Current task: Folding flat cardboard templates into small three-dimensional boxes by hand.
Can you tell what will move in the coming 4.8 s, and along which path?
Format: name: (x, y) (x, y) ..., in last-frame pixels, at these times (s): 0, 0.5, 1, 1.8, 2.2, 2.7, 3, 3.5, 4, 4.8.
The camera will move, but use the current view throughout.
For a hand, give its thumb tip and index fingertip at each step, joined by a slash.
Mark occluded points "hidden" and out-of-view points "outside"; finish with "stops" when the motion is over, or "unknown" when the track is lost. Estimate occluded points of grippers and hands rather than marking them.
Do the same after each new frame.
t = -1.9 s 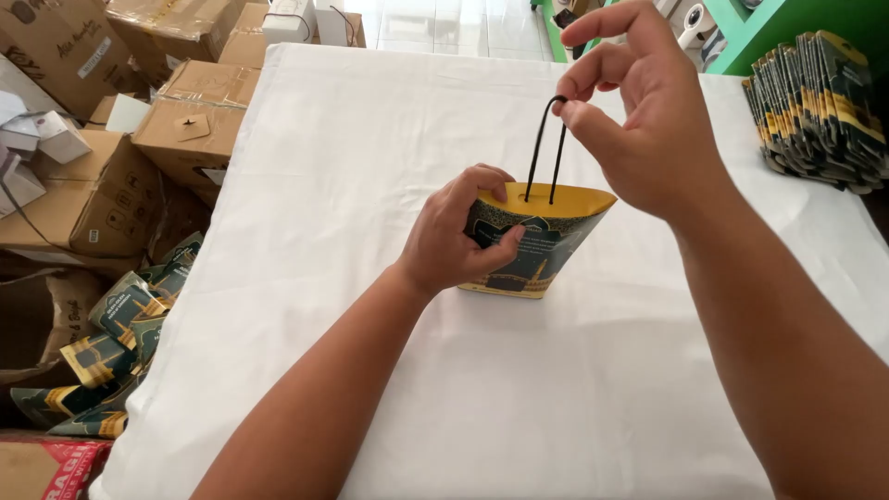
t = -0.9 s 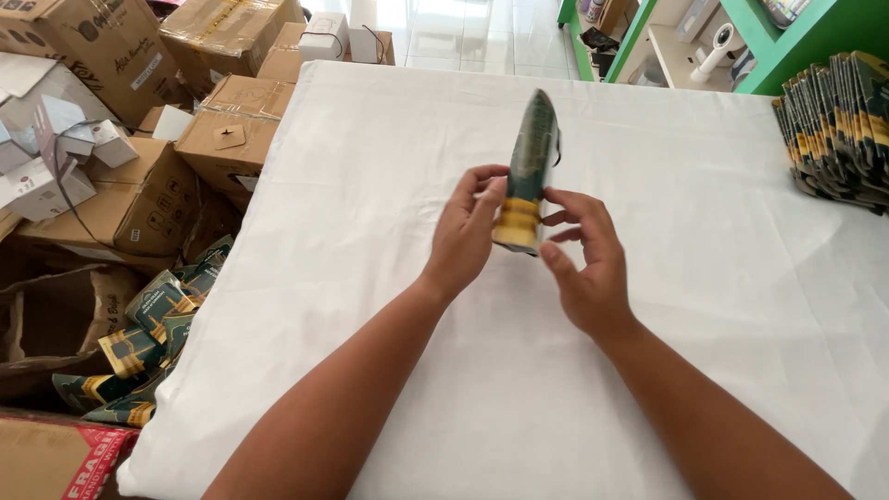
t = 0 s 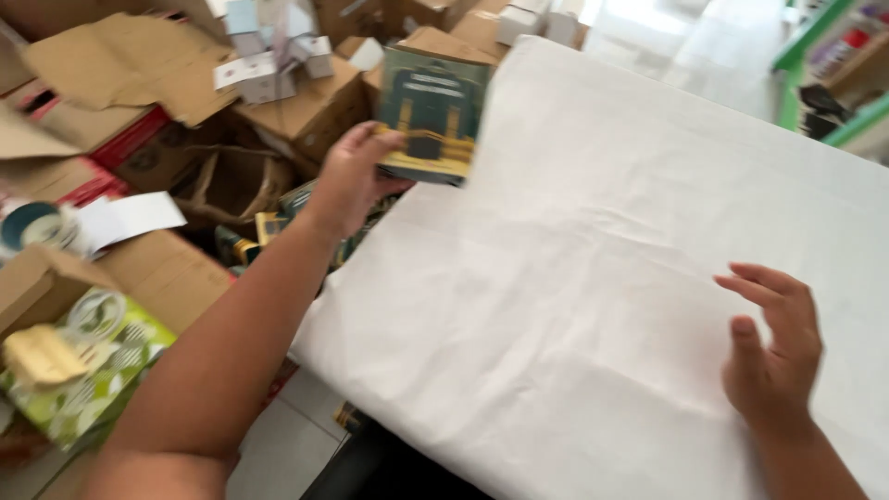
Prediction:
green and gold gift box with cord handle: (432, 117) (291, 194) hidden hidden hidden hidden (320, 243) stops
green and gold gift box with cord handle: hidden hidden hidden hidden hidden hidden outside (697, 236) (706, 271) (739, 239)
left hand: (396, 135)/(383, 123) (267, 203)/(257, 212) (415, 116)/(409, 99) (683, 314)/(690, 284) (681, 314)/(687, 284) (684, 310)/(686, 281) (688, 270)/(692, 237) (665, 212)/(668, 215) (655, 228)/(678, 230) (679, 228)/(695, 231)
right hand: (744, 320)/(722, 282) (719, 307)/(693, 284) (695, 304)/(676, 279) outside outside outside outside (732, 278)/(716, 267) (747, 281)/(781, 245) (774, 273)/(758, 254)

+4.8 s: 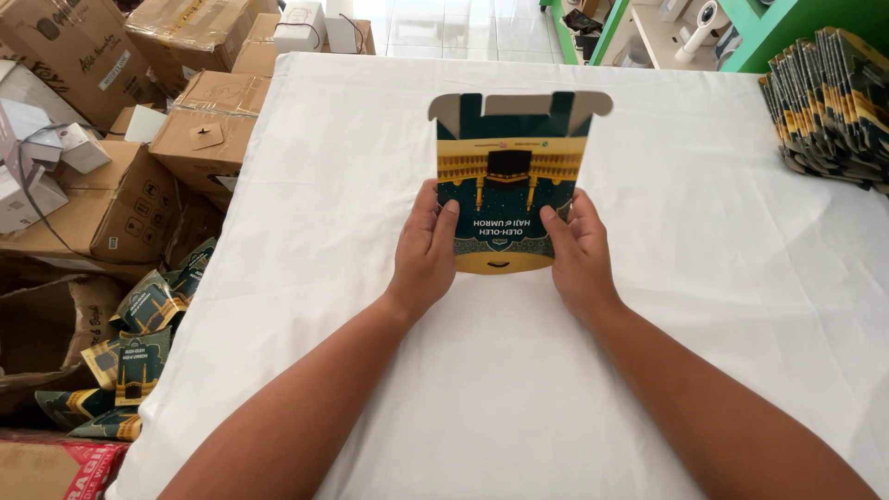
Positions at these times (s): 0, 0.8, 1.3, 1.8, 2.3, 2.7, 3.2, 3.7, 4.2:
green and gold gift box with cord handle: (508, 187) (508, 201) (506, 212) (517, 232) (524, 234) (529, 233) stops
left hand: (456, 200)/(472, 196) (527, 254)/(454, 160) (534, 272)/(471, 176) (478, 217)/(497, 213) (470, 213)/(493, 211) (515, 240)/(543, 222) (515, 264)/(529, 235) (509, 263)/(521, 244) (513, 262)/(526, 249)
right hand: (547, 203)/(533, 191) (526, 259)/(543, 179) (520, 233)/(527, 183) (544, 229)/(516, 209) (583, 225)/(581, 207) (551, 275)/(612, 217) (552, 274)/(554, 231) (555, 267)/(547, 223) (560, 261)/(570, 238)

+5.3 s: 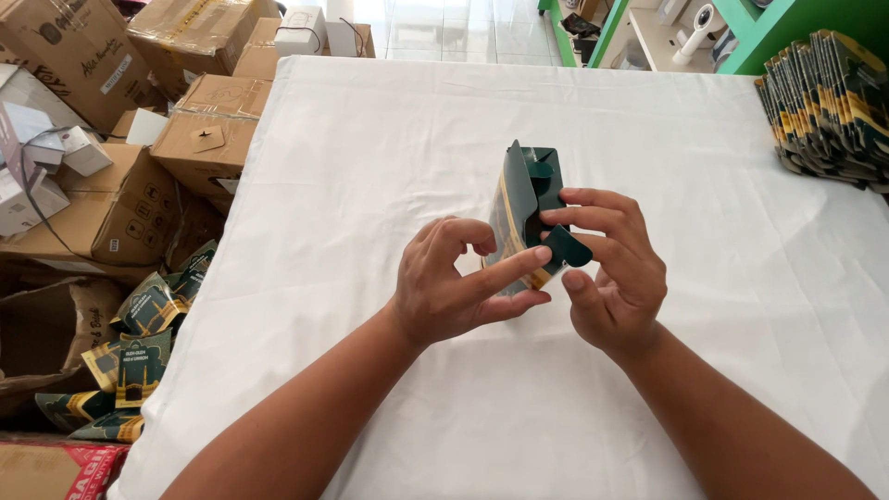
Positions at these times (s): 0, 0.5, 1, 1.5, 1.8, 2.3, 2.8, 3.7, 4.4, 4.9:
green and gold gift box with cord handle: (528, 219) (529, 222) (526, 222) (538, 205) (546, 210) (544, 220) (545, 221) (535, 216) (524, 229) (529, 233)
left hand: (540, 293)/(542, 256) (538, 289)/(538, 253) (530, 287)/(535, 268) (504, 242)/(495, 221) (494, 238)/(503, 237) (515, 255)/(517, 237) (518, 258)/(521, 239) (501, 240)/(509, 207) (532, 252)/(533, 239) (529, 261)/(539, 257)
right hand: (569, 274)/(547, 249) (559, 260)/(577, 240) (549, 276)/(554, 254) (524, 312)/(513, 255) (546, 247)/(573, 224) (553, 224)/(550, 228) (556, 230)/(561, 249) (590, 224)/(563, 186) (543, 252)/(548, 214) (552, 242)/(559, 224)

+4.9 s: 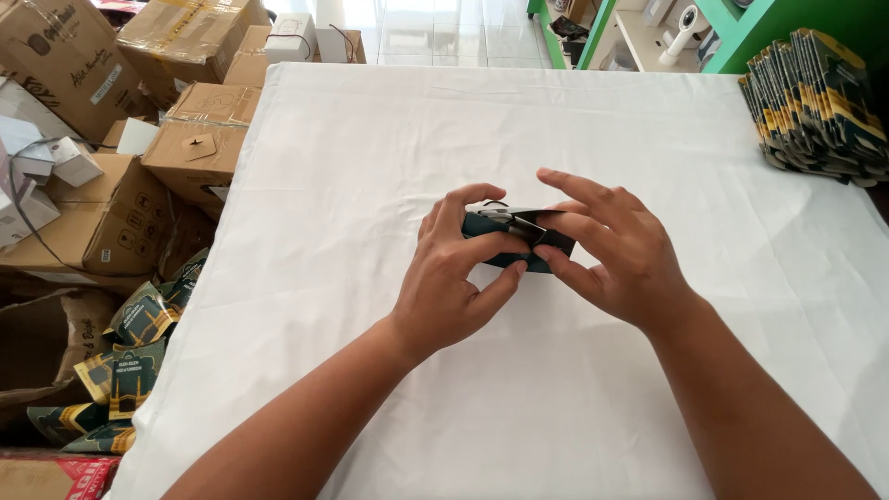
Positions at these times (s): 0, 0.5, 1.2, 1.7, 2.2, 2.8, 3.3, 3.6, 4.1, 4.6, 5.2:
green and gold gift box with cord handle: (517, 233) (512, 233) (493, 228) (507, 211) (508, 214) (492, 236) (517, 252) (526, 266) (523, 259) (524, 256) (518, 249)
left hand: (518, 261)/(528, 257) (518, 256)/(517, 248) (502, 246)/(499, 245) (458, 208)/(458, 180) (469, 210)/(462, 172) (533, 324)/(493, 217) (540, 345)/(526, 250) (544, 359)/(538, 265) (542, 346)/(516, 269) (545, 340)/(506, 263) (552, 331)/(500, 262)
right hand: (540, 241)/(546, 223) (532, 238)/(539, 230) (524, 257)/(539, 234) (553, 219)/(562, 184) (536, 242)/(545, 201) (514, 290)/(502, 258) (549, 248)/(555, 195) (576, 226)/(572, 219) (521, 273)/(536, 234) (525, 257)/(544, 228) (512, 288)/(545, 207)

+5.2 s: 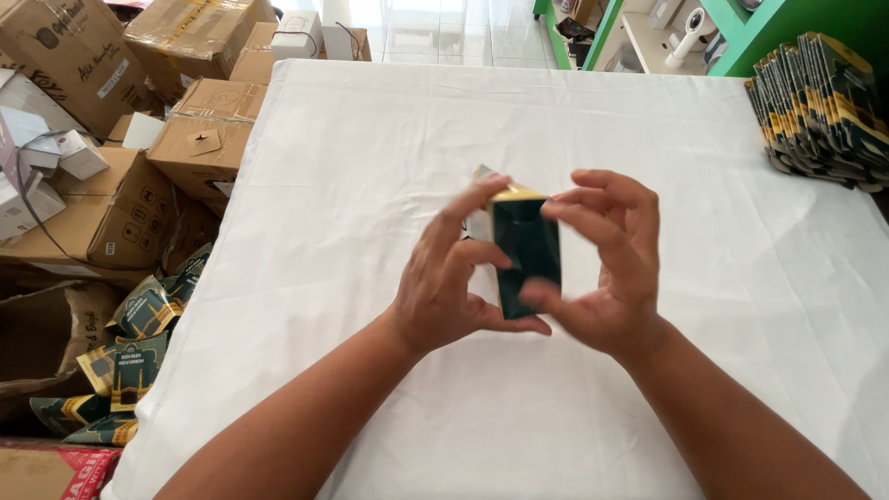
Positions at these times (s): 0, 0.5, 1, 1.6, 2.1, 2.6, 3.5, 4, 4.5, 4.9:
green and gold gift box with cord handle: (522, 247) (529, 196) (521, 211) (511, 217) (500, 125) (543, 202) (473, 241) (509, 230) stops
left hand: (555, 330)/(505, 260) (498, 223)/(470, 158) (492, 223)/(481, 166) (496, 228)/(491, 202) (453, 199)/(419, 149) (519, 247)/(466, 167) (524, 267)/(495, 207) (523, 267)/(473, 185) (531, 274)/(441, 170) (502, 244)/(500, 198)
right hand: (515, 285)/(550, 206) (578, 224)/(608, 159) (580, 219)/(608, 165) (561, 236)/(540, 217) (511, 256)/(495, 251) (583, 195)/(607, 161) (439, 219)/(429, 178) (521, 140)/(508, 144) (568, 198)/(561, 199) (545, 229)/(539, 197)

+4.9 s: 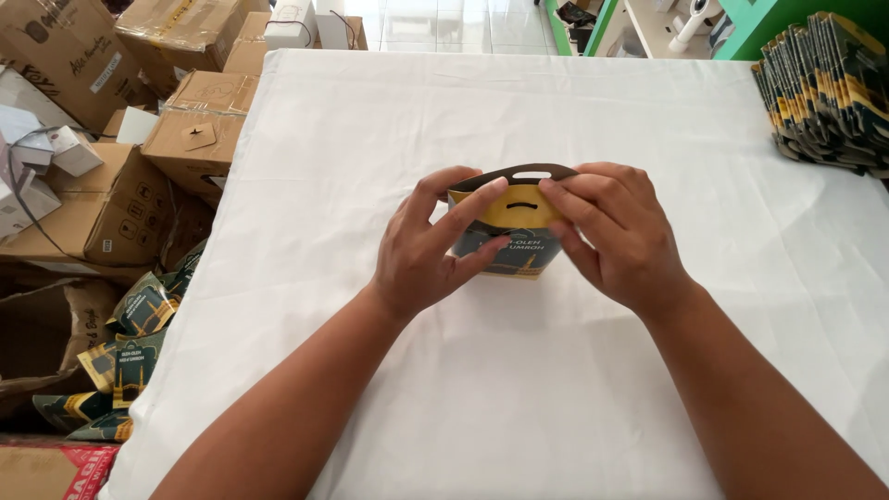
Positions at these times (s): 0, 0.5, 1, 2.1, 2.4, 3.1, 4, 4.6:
green and gold gift box with cord handle: (511, 225) (519, 221) (519, 210) (537, 238) (550, 268) (549, 233) (513, 248) (509, 248)
left hand: (504, 236)/(500, 188) (488, 220)/(482, 196) (503, 219)/(473, 183) (554, 317)/(527, 261) (551, 341)/(546, 300) (541, 262)/(530, 238) (491, 220)/(489, 188) (487, 223)/(485, 189)
right hand: (548, 219)/(541, 187) (570, 215)/(568, 191) (536, 247)/(567, 182) (569, 243)/(555, 164) (591, 209)/(594, 195) (591, 196)/(593, 184) (539, 151)/(519, 153) (529, 183)/(523, 182)

